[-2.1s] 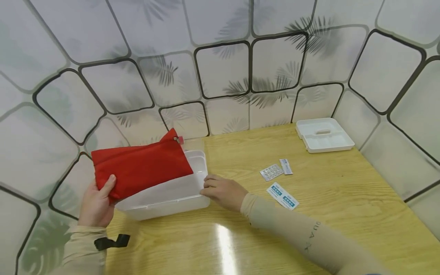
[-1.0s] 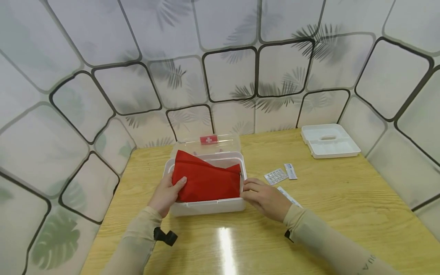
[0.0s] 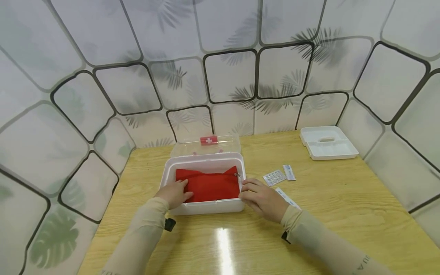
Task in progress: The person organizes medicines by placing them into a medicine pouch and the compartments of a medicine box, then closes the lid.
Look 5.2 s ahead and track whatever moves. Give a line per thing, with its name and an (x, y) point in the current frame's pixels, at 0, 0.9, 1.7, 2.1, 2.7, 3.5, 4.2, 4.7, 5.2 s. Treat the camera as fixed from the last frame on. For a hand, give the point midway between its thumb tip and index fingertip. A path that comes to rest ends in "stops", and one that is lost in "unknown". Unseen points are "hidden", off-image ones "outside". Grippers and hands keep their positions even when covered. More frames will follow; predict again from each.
white compartment tray: (329, 143) (329, 143) (329, 143) (329, 143) (327, 143) (327, 152) (326, 153) (308, 148) (268, 144)
left hand: (190, 186) (193, 190) (177, 179) (169, 186) (171, 188) (173, 190) (173, 189) (172, 189) (172, 180)
right hand: (240, 200) (240, 199) (272, 172) (315, 156) (316, 161) (319, 165) (315, 165) (305, 160) (272, 163)

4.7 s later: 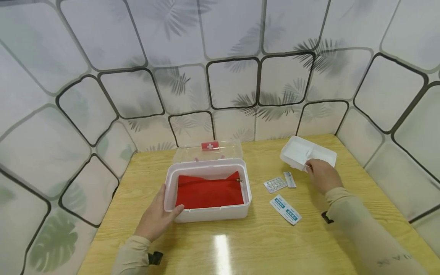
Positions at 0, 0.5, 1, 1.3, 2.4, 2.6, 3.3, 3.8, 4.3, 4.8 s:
white compartment tray: (309, 155) (270, 151) (225, 171) (213, 175) (191, 181) (190, 181) (191, 181) (191, 183) stops
left hand: (173, 194) (173, 184) (192, 180) (187, 183) (164, 187) (163, 188) (162, 187) (164, 189) stops
right hand: (306, 167) (273, 169) (232, 190) (217, 197) (213, 202) stops

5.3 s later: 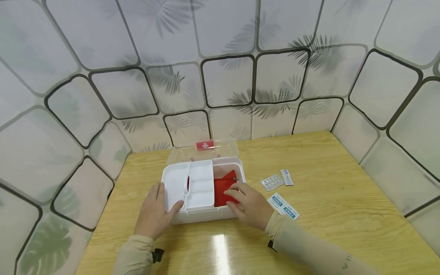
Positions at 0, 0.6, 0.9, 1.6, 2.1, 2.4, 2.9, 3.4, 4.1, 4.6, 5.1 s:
silver pill blister pack: (272, 182) (272, 182) (272, 182) (271, 181) (275, 163) (263, 154) (205, 173) (182, 196) stops
left hand: (171, 191) (175, 196) (175, 196) (177, 196) (179, 196) (182, 197) stops
right hand: (226, 197) (279, 176) (281, 176) (274, 181) (275, 166) (265, 153) (211, 166) (182, 187) (185, 182) (242, 165) (280, 194)

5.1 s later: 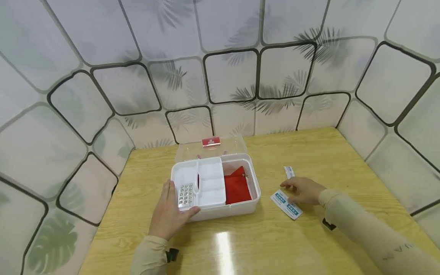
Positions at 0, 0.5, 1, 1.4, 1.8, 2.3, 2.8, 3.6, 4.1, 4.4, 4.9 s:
white and blue adhesive bandage strip: (286, 205) (286, 205) (285, 206) (286, 208) (290, 207) (285, 184) (283, 197) (280, 183) (255, 176) (233, 181) (216, 193)
right hand: (283, 192) (281, 201) (281, 201) (279, 203) (283, 196) (280, 187) (278, 195) (278, 176) (260, 170) (239, 176) (222, 188)

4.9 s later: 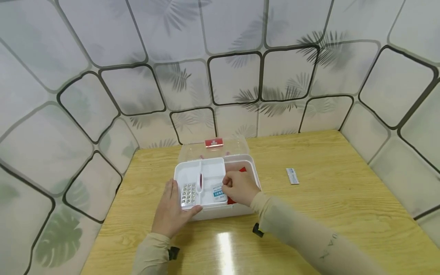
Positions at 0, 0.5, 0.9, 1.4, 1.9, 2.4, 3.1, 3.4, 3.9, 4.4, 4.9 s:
small white medicine sachet: (292, 176) (292, 176) (292, 176) (292, 176) (292, 176) (292, 174) (286, 173) (282, 160) (253, 163) (226, 177) (216, 180)
right hand: (224, 187) (222, 194) (230, 185) (295, 161) (307, 174) (295, 181) (288, 177) (284, 163) (261, 162) (232, 172) (222, 175)

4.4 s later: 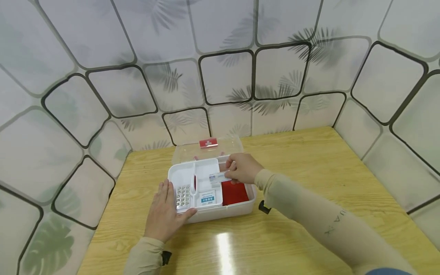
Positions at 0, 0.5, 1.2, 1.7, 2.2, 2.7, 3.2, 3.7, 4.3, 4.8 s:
small white medicine sachet: (219, 178) (210, 182) (208, 183) (236, 192) stops
white medicine box with clear hinged lid: (212, 189) (212, 189) (212, 189) (212, 190) (219, 191) (239, 195) stops
right hand: (226, 173) (216, 177) (215, 178) (242, 165) (252, 170) (275, 166) (267, 163) (267, 160) (269, 153) (268, 148)

